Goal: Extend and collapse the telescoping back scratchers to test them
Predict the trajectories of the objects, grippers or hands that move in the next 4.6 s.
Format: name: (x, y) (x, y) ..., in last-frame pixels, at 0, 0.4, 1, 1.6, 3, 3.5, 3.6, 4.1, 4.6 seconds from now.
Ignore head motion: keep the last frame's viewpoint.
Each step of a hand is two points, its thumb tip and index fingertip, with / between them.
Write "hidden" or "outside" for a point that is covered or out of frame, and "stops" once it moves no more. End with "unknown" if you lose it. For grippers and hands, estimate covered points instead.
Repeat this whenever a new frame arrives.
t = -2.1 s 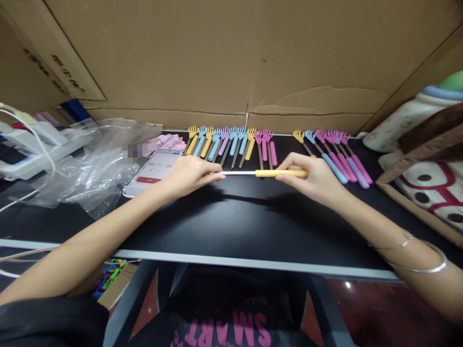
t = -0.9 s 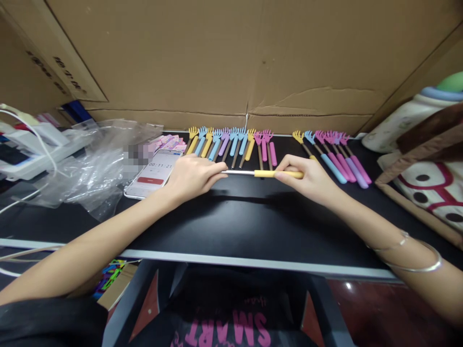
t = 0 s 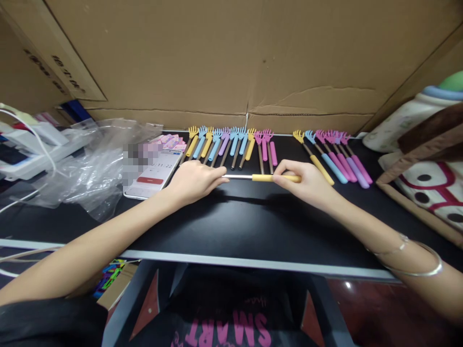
yellow telescoping back scratcher: (251, 177) (250, 179) (249, 178) (248, 174) (247, 175) (255, 166) (255, 166) (258, 176) (255, 185)
left hand: (228, 178)/(213, 179) (229, 180)/(213, 182) (230, 178)/(215, 179) (225, 175)/(216, 174) (228, 175)/(220, 174) (216, 167)/(214, 166) (215, 168)/(214, 169) (218, 183)/(219, 176) (210, 187)/(219, 182)
right hand: (271, 178)/(279, 182) (269, 184)/(278, 183) (267, 181)/(277, 180) (272, 181)/(275, 179) (272, 177)/(276, 182) (283, 170)/(286, 173) (283, 171)/(287, 172) (292, 177)/(293, 180) (291, 195)/(292, 191)

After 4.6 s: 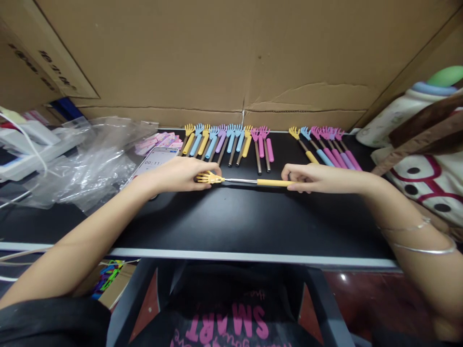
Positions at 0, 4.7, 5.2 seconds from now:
right hand: (287, 190)/(289, 186) outside (275, 173)/(279, 180)

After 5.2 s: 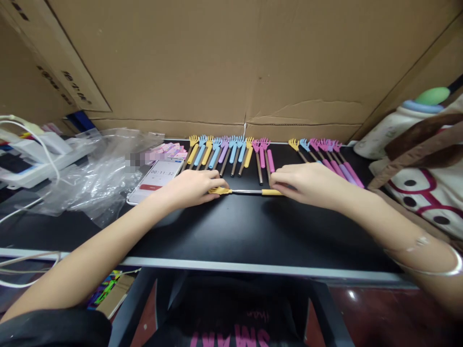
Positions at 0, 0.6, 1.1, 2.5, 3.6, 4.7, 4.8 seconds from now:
yellow telescoping back scratcher: (255, 192) (254, 191) (254, 183) (256, 154) (257, 177) (260, 161) (260, 161)
left hand: (217, 194)/(225, 188) (219, 193)/(224, 187) (229, 182)/(232, 181) (126, 145)/(124, 154) (237, 173)/(226, 174) (140, 151)/(134, 155) (138, 150)/(135, 155)
right hand: (276, 185)/(280, 191) (267, 192)/(270, 191) (266, 187)/(266, 181) (364, 170)/(375, 168) (274, 177)/(278, 179) (366, 176)/(378, 179) (364, 177)/(377, 180)

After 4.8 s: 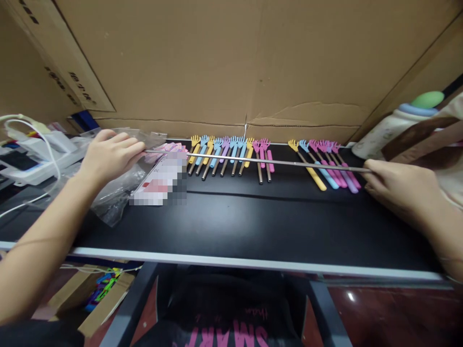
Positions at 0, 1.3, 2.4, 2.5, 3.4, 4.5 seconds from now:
yellow telescoping back scratcher: (260, 161) (260, 157) (261, 173) (261, 163) (261, 161) (259, 159)
left hand: (143, 149)/(139, 154) (136, 144)/(130, 152) (236, 167)/(226, 169) (196, 158)/(187, 161) (179, 157)/(174, 158) (134, 149)/(120, 152)
right hand: (362, 178)/(374, 180) (373, 170)/(381, 174) (276, 169)/(278, 173) (310, 166)/(316, 172) (323, 166)/(331, 171) (362, 168)/(380, 175)

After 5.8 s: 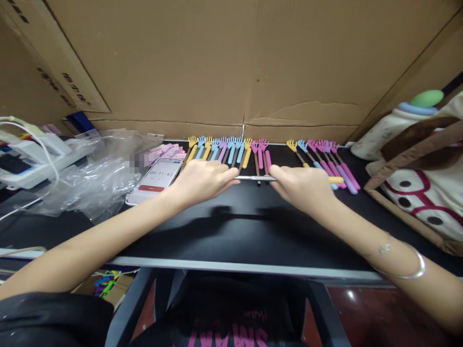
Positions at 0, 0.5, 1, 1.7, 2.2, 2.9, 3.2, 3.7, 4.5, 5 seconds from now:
yellow telescoping back scratcher: (260, 178) (257, 154) (264, 158) (256, 145) (262, 156) (264, 158) (257, 160) (257, 157) (259, 149) (259, 152)
left hand: (235, 177)/(220, 178) (125, 144)/(119, 156) (210, 155)/(201, 158) (128, 129)/(113, 144) (144, 146)/(135, 155) (189, 155)/(175, 156) (123, 154)/(111, 158) (145, 148)/(133, 152) (152, 140)/(133, 144) (139, 142)/(122, 147)
right hand: (276, 175)/(282, 178) (361, 172)/(383, 171) (297, 162)/(307, 167) (362, 158)/(382, 167) (363, 163)/(382, 169) (315, 164)/(326, 170) (353, 165)/(369, 173) (343, 167)/(353, 172) (355, 159)/(367, 167) (366, 168)/(383, 170)

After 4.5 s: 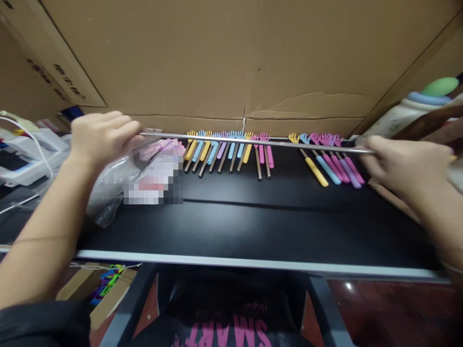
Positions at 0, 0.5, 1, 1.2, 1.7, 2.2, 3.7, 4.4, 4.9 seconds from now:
yellow telescoping back scratcher: (260, 143) (260, 147) (271, 163) (260, 173) (268, 150) (260, 148) (254, 145) (249, 145) (257, 147)
left hand: (149, 135)/(130, 139) (137, 137)/(119, 142) (217, 160)/(205, 161) (252, 175)/(238, 176) (195, 143)/(180, 147) (128, 137)/(115, 144) (115, 137)/(104, 120) (96, 127)/(82, 118) (140, 133)/(130, 114)
right hand: (360, 152)/(372, 161) (370, 162)/(388, 164) (299, 161)/(308, 168) (263, 171)/(268, 174) (312, 160)/(323, 162) (368, 159)/(383, 163) (376, 162)/(388, 154) (387, 146)/(395, 149) (380, 145)/(369, 140)

